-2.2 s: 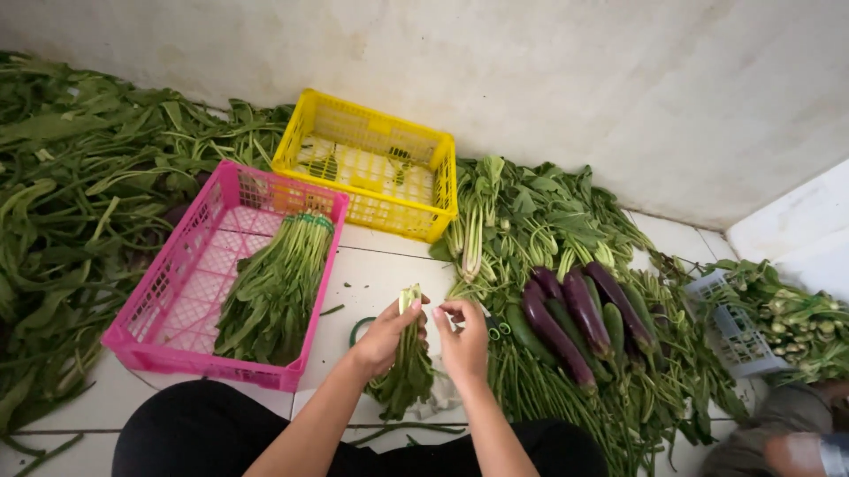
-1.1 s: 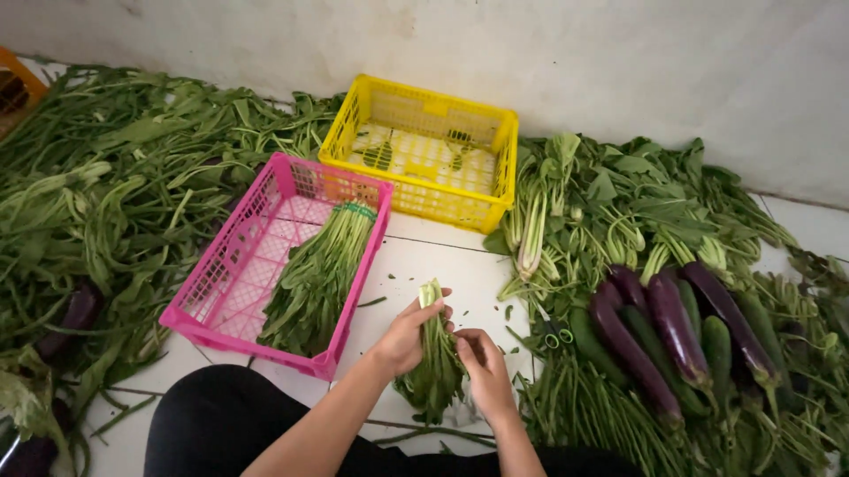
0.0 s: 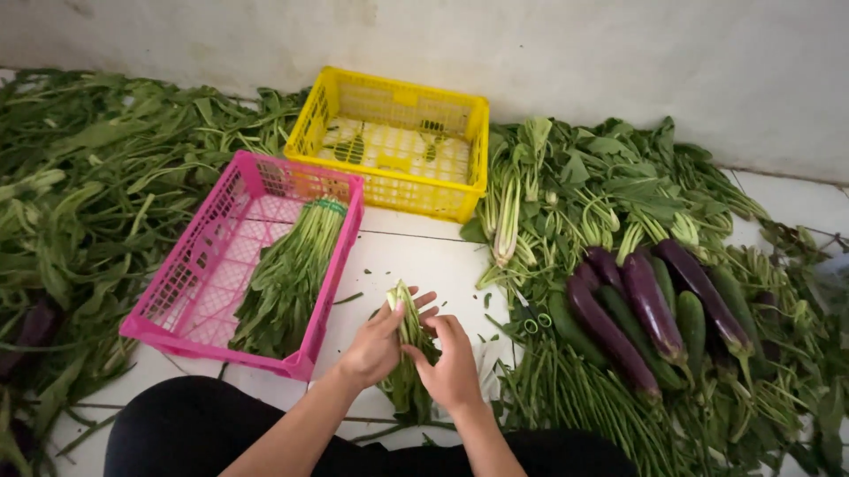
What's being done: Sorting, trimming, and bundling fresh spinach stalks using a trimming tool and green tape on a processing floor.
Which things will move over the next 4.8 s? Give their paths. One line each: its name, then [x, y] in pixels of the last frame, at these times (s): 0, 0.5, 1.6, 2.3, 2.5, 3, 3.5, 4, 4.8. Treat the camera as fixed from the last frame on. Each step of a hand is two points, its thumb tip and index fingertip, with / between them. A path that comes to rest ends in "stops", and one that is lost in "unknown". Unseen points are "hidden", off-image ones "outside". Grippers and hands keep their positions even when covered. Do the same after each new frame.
small bunch of spinach stalks: [411, 352] [412, 353] [394, 343] [405, 342] [402, 344] [408, 344] [456, 315] [459, 312] [457, 298]
left hand: [399, 304]/[418, 289] [399, 300]/[420, 289] [368, 279]/[393, 272] [381, 286]/[408, 274] [383, 287]/[408, 272] [379, 287]/[400, 274] [385, 279]/[412, 270] [383, 279]/[410, 273] [413, 301]/[440, 301]
right hand: [405, 350]/[420, 325] [411, 337]/[422, 316] [451, 321]/[467, 303] [442, 303]/[443, 288] [410, 323]/[412, 308] [427, 318]/[430, 305] [470, 298]/[474, 286] [455, 309]/[464, 280] [450, 308]/[467, 276]

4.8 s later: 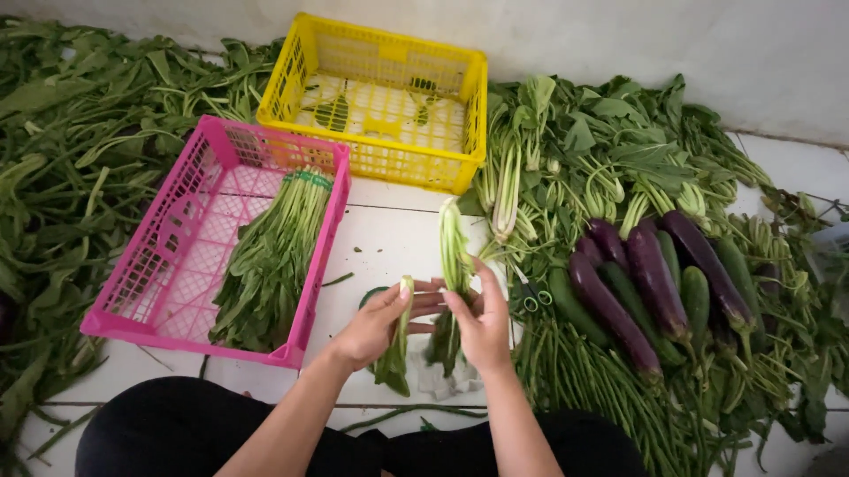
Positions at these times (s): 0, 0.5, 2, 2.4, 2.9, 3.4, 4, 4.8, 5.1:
small bunch of spinach stalks: [452, 281] [460, 294] [371, 309] [434, 315] [443, 301] [445, 303] [444, 332] stops
green tape roll: [377, 303] [377, 303] [377, 303] [379, 309] [390, 298] [393, 302] [401, 333] [388, 336] [390, 328]
left hand: [404, 285]/[433, 282] [362, 259]/[393, 253] [355, 255]/[385, 245] [389, 326]/[392, 311] [388, 322]/[389, 308] [391, 317]/[393, 309] [398, 339]/[396, 335] [406, 326]/[389, 331] [403, 319]/[395, 328]
right hand: [445, 292]/[463, 256] [465, 287]/[481, 259] [376, 342]/[372, 336] [425, 297]/[413, 282] [440, 308]/[437, 283] [427, 319]/[432, 304] [423, 318]/[413, 307] [428, 323]/[426, 324] [444, 314]/[442, 317]

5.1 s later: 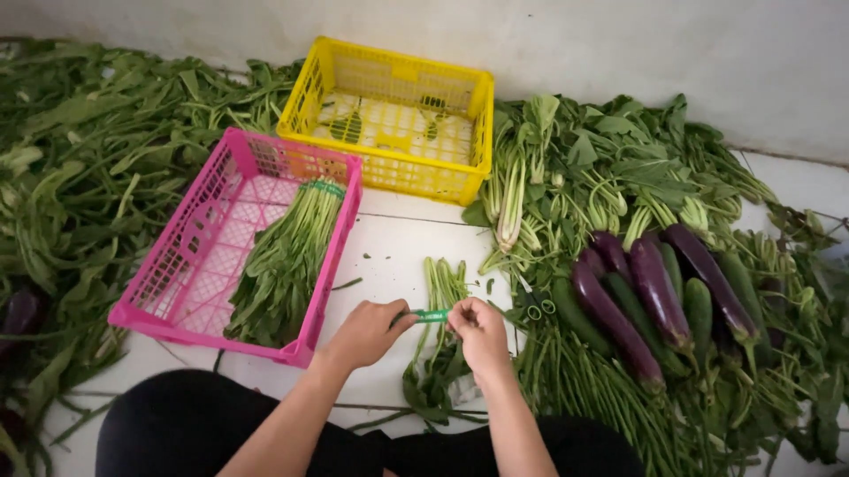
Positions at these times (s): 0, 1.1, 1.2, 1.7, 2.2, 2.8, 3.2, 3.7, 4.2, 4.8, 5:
green tape roll: [401, 317] [397, 374] [397, 374] [401, 375] [400, 374] stops
scissors with black and green handles: [533, 302] [533, 302] [533, 302] [533, 302] [530, 293] [563, 299] [508, 330] [469, 380] [464, 379] stops
left hand: [411, 315]/[403, 325] [418, 387]/[440, 334] [418, 391]/[444, 336] [421, 386]/[445, 322] [424, 378]/[445, 314] [421, 372]/[440, 310] stops
right hand: [451, 313]/[449, 316] [457, 323]/[465, 328] [455, 324]/[463, 330] [539, 290]/[549, 275] [535, 308]/[539, 295] [560, 320]/[568, 312] [510, 345]/[501, 325] [471, 399]/[463, 380] [459, 397]/[458, 385] stops

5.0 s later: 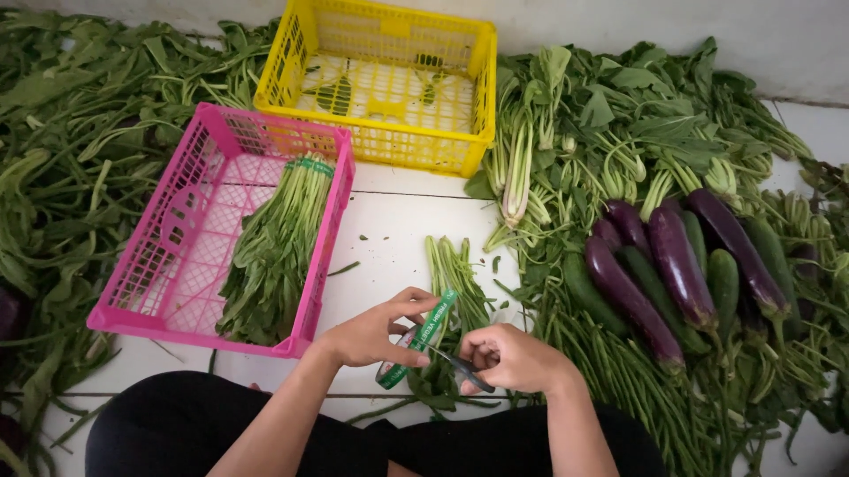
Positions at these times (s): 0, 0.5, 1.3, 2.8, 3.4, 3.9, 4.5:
small bunch of spinach stalks: [459, 311] [459, 311] [459, 311] [459, 311] [459, 311] [434, 304] [430, 297]
green tape roll: [395, 367] [397, 366] [388, 342] [356, 323] [363, 334] stops
scissors with black and green handles: [466, 370] [464, 369] [523, 302] hidden [535, 297] stops
strip of green printed tape: hidden hidden [431, 285] [497, 268] hidden hidden [484, 251]
left hand: [424, 363]/[445, 306] [423, 360]/[443, 302] [412, 326]/[432, 275] [400, 343]/[410, 308] [341, 246]/[394, 242] [335, 246]/[396, 244] [331, 247]/[381, 237]
right hand: [464, 395]/[466, 379] [462, 392]/[463, 377] [524, 323]/[520, 307] [518, 256]/[511, 252] [449, 276]/[501, 232] [440, 288]/[459, 242] [438, 298]/[493, 241]

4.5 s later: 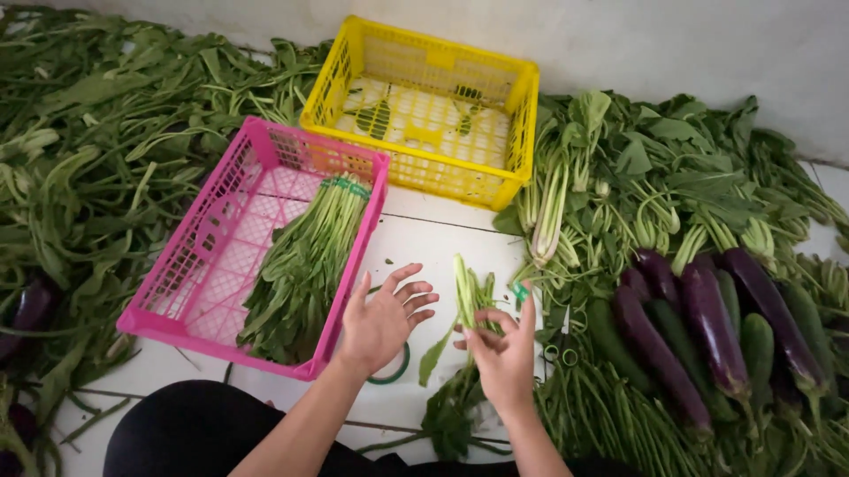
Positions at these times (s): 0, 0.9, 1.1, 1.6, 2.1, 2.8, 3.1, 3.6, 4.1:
small bunch of spinach stalks: [468, 338] [419, 355] [431, 375] [430, 378] [428, 378] [437, 374] [422, 349] [430, 367] [436, 375]
strip of green printed tape: [519, 291] [445, 294] [510, 277] hidden hidden [513, 301] [440, 305] [482, 306] [552, 293]
left hand: [367, 271]/[416, 266] [411, 316]/[419, 257] [407, 319]/[422, 257] [398, 315]/[439, 267] [398, 313]/[437, 266] [413, 306]/[442, 270] [409, 290]/[438, 271] [407, 283]/[415, 301] [415, 287]/[422, 305]
right hand: [468, 334]/[529, 282] [416, 366]/[459, 304] [480, 312]/[530, 271] [469, 318]/[494, 273] [481, 317]/[500, 275] [476, 329]/[514, 293] [429, 349]/[441, 317] [469, 334]/[498, 294] [558, 299]/[555, 287]

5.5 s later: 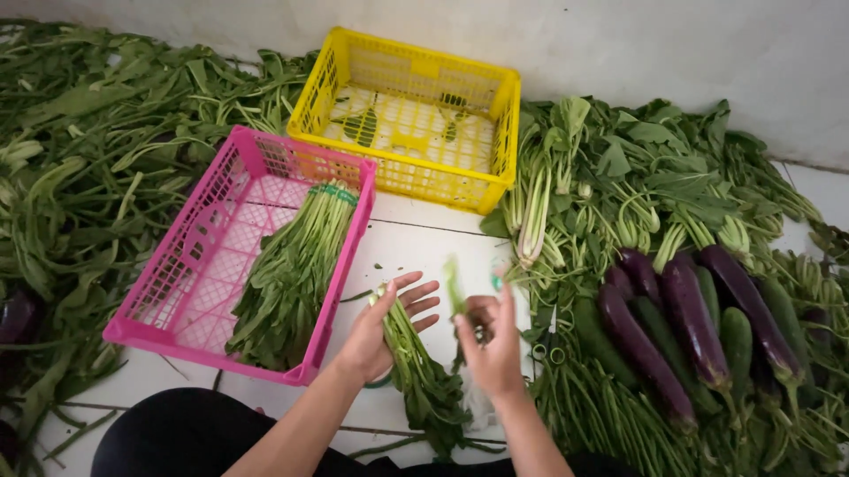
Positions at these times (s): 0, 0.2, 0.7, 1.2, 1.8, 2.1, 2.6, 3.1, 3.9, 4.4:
small bunch of spinach stalks: [417, 371] [414, 360] [412, 356] [411, 356] [412, 350] [413, 347] [413, 344] [406, 354] [417, 351] [410, 351]
strip of green printed tape: [497, 281] [443, 299] [438, 292] [442, 293] [436, 294] [430, 291] [429, 290] [470, 296] [445, 289] [478, 293]
left hand: [390, 283]/[418, 275] [379, 280]/[411, 278] [373, 278]/[394, 292] [408, 298]/[404, 292] [395, 286]/[390, 289] [401, 292]/[395, 291] [386, 282]/[393, 283] [369, 274]/[376, 275] [386, 320]/[403, 279] [412, 302]/[430, 288]
right hand: [456, 316]/[493, 266] [421, 345]/[444, 285] [419, 345]/[447, 288] [417, 345]/[449, 288] [399, 355]/[441, 290] [399, 356]/[440, 291] [404, 346]/[445, 284] [473, 308]/[471, 289] [406, 348]/[450, 286] [429, 338]/[481, 280]

